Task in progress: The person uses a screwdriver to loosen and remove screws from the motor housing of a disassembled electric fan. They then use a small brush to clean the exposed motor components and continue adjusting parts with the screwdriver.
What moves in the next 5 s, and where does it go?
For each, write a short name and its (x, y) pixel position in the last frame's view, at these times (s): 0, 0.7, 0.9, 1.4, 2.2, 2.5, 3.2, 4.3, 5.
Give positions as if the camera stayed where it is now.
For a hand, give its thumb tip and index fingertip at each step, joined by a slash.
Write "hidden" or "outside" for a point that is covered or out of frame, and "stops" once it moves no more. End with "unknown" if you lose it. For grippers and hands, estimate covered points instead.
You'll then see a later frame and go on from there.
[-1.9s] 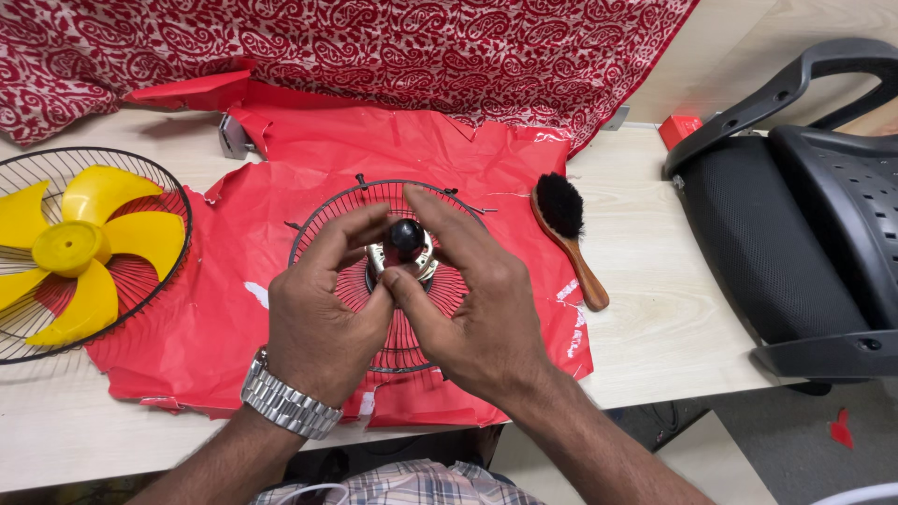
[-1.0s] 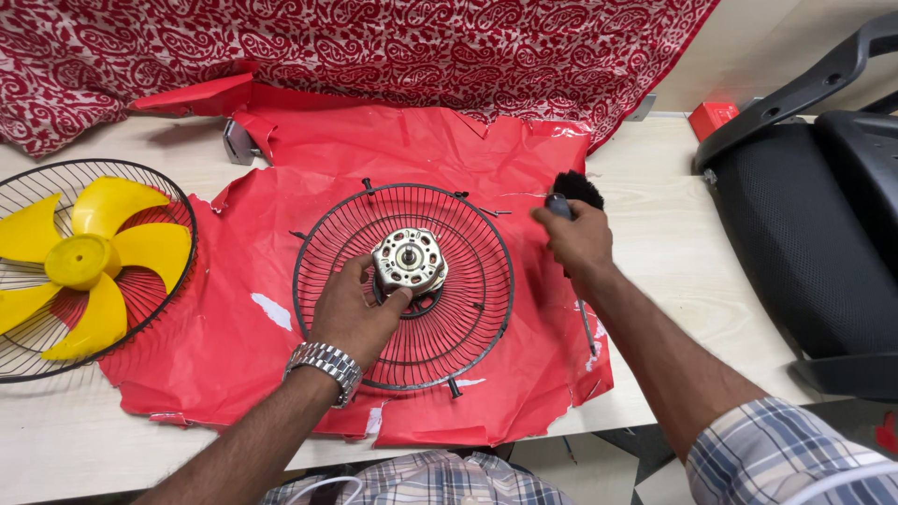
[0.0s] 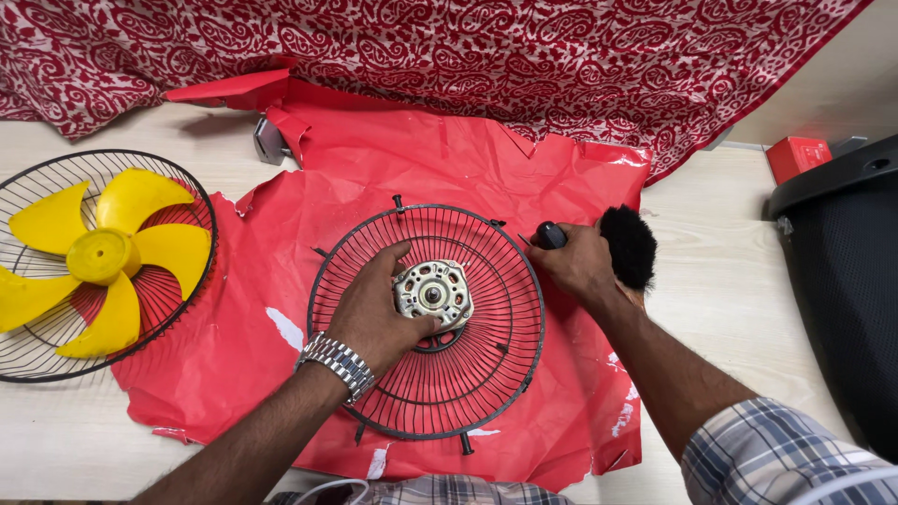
black-handled screwdriver: (553, 238) (553, 225) (557, 229) (568, 285) (571, 282) (580, 283) (587, 283) (584, 310) (556, 260)
silver fan motor: (434, 296) (432, 299) (431, 300) (434, 299) (452, 308) (452, 308) (452, 308) hidden (440, 303)
small metal screw: hidden hidden hidden (541, 188) (518, 209) hidden hidden hidden hidden
small metal screw: hidden hidden hidden hidden hidden hidden (552, 228) (530, 224) hidden
left hand: (437, 328)/(402, 245) (422, 330)/(379, 247) (419, 323)/(379, 247) (435, 317)/(406, 244) (503, 239)/(495, 225) (469, 315)/(456, 272) (503, 267)/(498, 230) (509, 244)/(506, 228) (424, 300)/(424, 264)
right hand: (531, 249)/(542, 240) (533, 239)/(541, 233) (526, 232)/(530, 231) (545, 212)/(551, 191) (537, 232)/(538, 216) (544, 259)/(555, 247) (557, 218)/(549, 206) (556, 223)/(558, 231) (547, 272)/(553, 259)

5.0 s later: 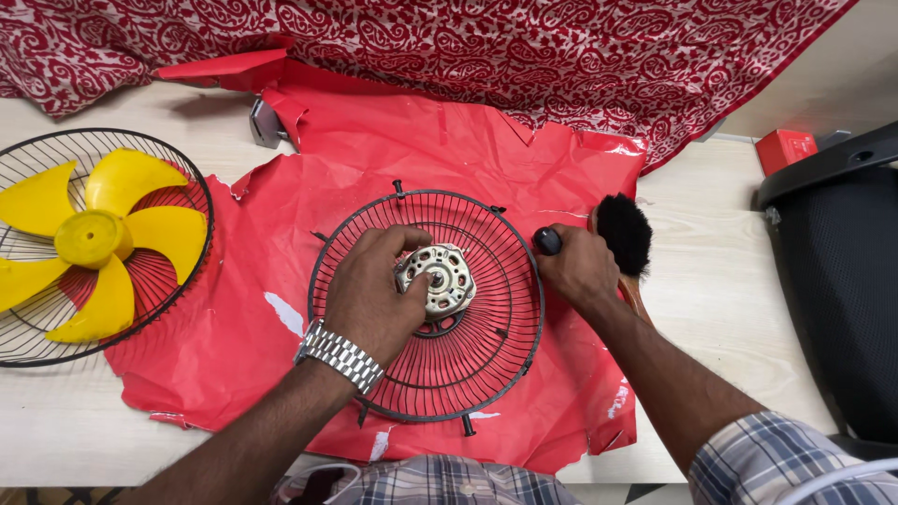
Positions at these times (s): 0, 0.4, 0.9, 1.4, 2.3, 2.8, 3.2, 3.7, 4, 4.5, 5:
black-handled screwdriver: (549, 244) (572, 264) (487, 275) (509, 260) (493, 252) (504, 255) (505, 245) (588, 293) (558, 241) (580, 224) (539, 276)
silver fan motor: (436, 281) (435, 282) (430, 279) (433, 273) (447, 261) (451, 265) (451, 266) (445, 267) (442, 264) (449, 265) (451, 267)
small metal screw: hidden (521, 234) (442, 277) (469, 266) (472, 263) (473, 261) (469, 247) (501, 233) (519, 225) (549, 213) (488, 252)
left hand: (420, 278)/(420, 242) (406, 274)/(410, 245) (399, 324)/(400, 253) (425, 315)/(406, 244) (453, 281)/(455, 247) (451, 281)/(457, 249) (452, 282)/(458, 248) (442, 295)/(453, 245) (440, 299)/(446, 236) (447, 303)/(437, 220) (453, 307)/(433, 208)
right hand: (539, 256)/(545, 243) (527, 241)/(526, 236) (449, 285)/(450, 279) (476, 269)/(481, 263) (467, 261)/(478, 259) (476, 267)/(478, 247) (478, 254)/(479, 245) (556, 256)/(559, 260) (550, 249)/(555, 234) (548, 222)/(551, 212) (497, 248)/(495, 242)

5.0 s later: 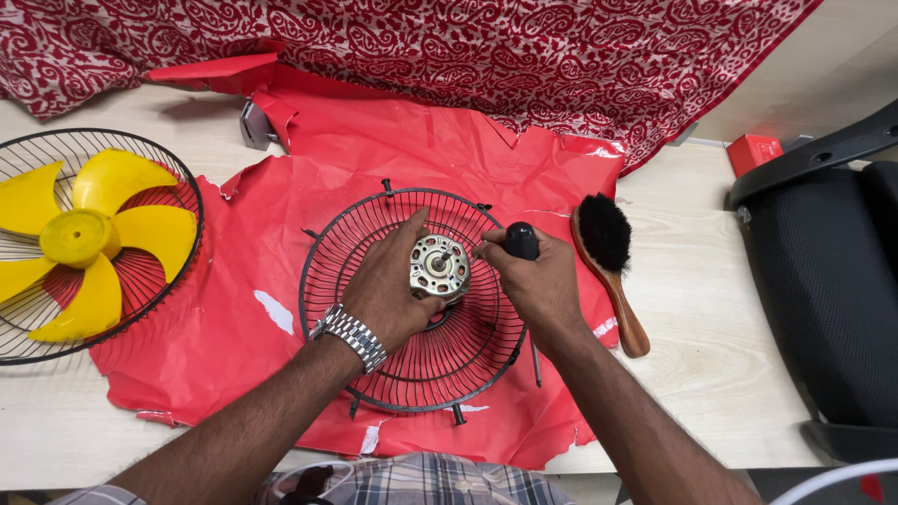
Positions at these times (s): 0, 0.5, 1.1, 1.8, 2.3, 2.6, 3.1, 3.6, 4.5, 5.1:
black-handled screwdriver: (526, 274) (511, 255) (488, 263) (486, 262) (489, 263) (487, 265) (487, 260) (499, 232) (478, 250) (474, 257)
small metal screw: (476, 251) (466, 255) hidden hidden hidden hidden hidden (451, 235) hidden hidden
left hand: (442, 307)/(420, 208) (443, 305)/(422, 216) (452, 282)/(452, 222) (442, 270)/(427, 188) (443, 275)/(415, 189) (440, 273)/(416, 188) (438, 278)/(399, 194) (448, 304)/(396, 211) (439, 307)/(408, 209) (439, 309)/(416, 207)
right hand: (484, 247)/(482, 241) (476, 250)/(482, 250) (461, 260)/(470, 261) (462, 264)/(469, 259) (454, 260)/(469, 265) (459, 264)/(463, 254) (455, 259)/(469, 261) (465, 234)/(467, 224) (453, 247)/(455, 236) (458, 259)/(455, 245)

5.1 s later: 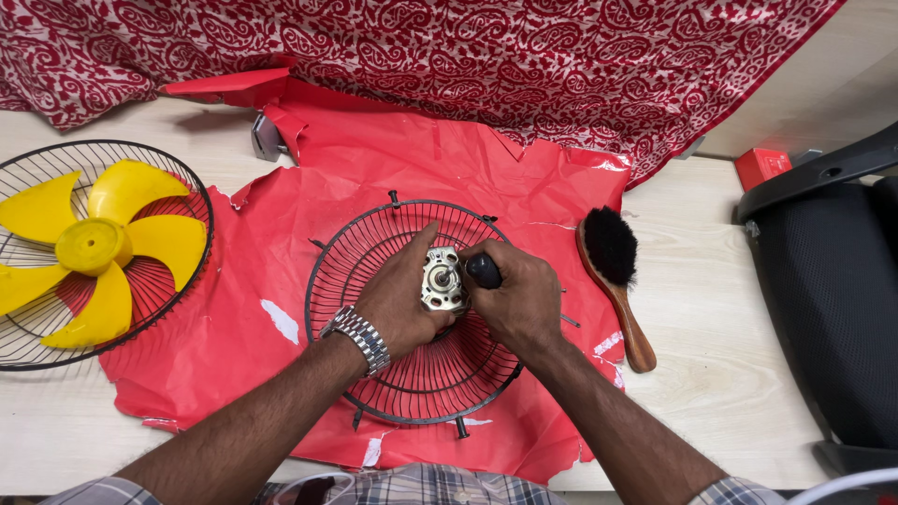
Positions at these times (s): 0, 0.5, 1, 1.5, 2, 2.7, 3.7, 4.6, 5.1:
black-handled screwdriver: (485, 272) (492, 276) (491, 268) (560, 237) (569, 214) (613, 321) (552, 286) (501, 259) (491, 273)
silver fan motor: (443, 281) (448, 280) (449, 278) (455, 285) (463, 284) (469, 286) (450, 291) (448, 279) (453, 282)
small metal screw: (564, 290) (564, 290) (564, 290) (564, 290) (564, 290) (568, 290) (509, 231) (472, 261) hidden
left hand: (450, 323)/(428, 221) (452, 321)/(437, 224) (458, 314)/(444, 233) (463, 282)/(453, 258) (470, 270)/(463, 260) (460, 277)/(464, 247) (488, 197)/(469, 196) (462, 309)/(455, 249) (466, 279)/(461, 261)
right hand: (469, 274)/(467, 260) (478, 277)/(474, 268) (474, 275)/(474, 248) (560, 212)/(590, 163) (584, 185)/(637, 144) (574, 288)/(587, 304) (513, 245)/(514, 242) (478, 259)/(488, 256) (476, 279)/(484, 268)

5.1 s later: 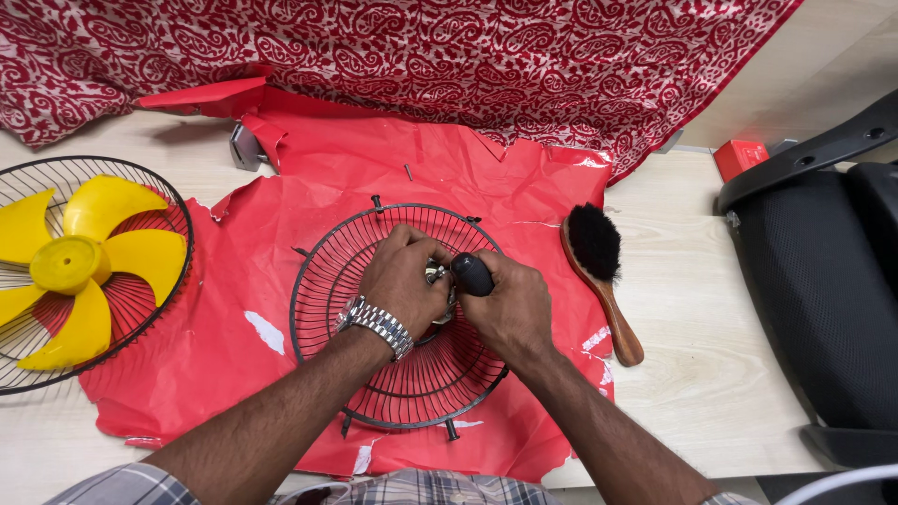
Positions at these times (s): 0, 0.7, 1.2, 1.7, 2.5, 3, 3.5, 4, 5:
black-handled screwdriver: (473, 275) (540, 199) (530, 199) (519, 192) (521, 214) (519, 211) (517, 213) (515, 214) (528, 223)
left hand: (449, 282)/(443, 264) (457, 281)/(452, 270) (458, 281)/(453, 270) (456, 282)/(452, 268) (457, 283)/(455, 271) (455, 281)/(453, 270) (454, 281)/(452, 271) (455, 279)/(452, 266) (543, 218)/(550, 165)
right hand: (459, 282)/(466, 271) (554, 174)/(615, 110) (542, 171)/(598, 108) (550, 155)/(582, 91) (557, 153)/(582, 137) (566, 169)/(584, 142) (561, 163)/(575, 145) (556, 162)/(578, 149) (561, 194)/(586, 176)

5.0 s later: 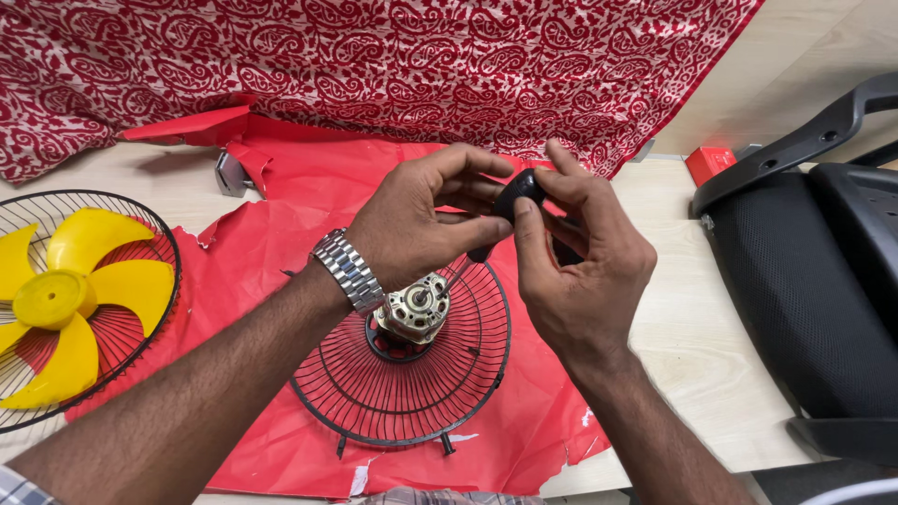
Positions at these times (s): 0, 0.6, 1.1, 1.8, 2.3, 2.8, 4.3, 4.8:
black-handled screwdriver: (495, 231) (497, 239) (486, 254) (491, 243) (494, 240) (490, 236) (494, 228) (497, 233)
left hand: (508, 225)/(512, 176) (520, 240)/(514, 193) (406, 344)/(441, 249) (411, 337)/(421, 258) (415, 336)/(422, 256) (423, 336)/(421, 258) stops
right hand: (523, 202)/(544, 184) (510, 213)/(540, 199) (513, 244)/(536, 196) (523, 229)/(548, 191) (527, 220)/(551, 180) (512, 207)/(544, 177) (525, 203)/(543, 173) (523, 211)/(548, 178)

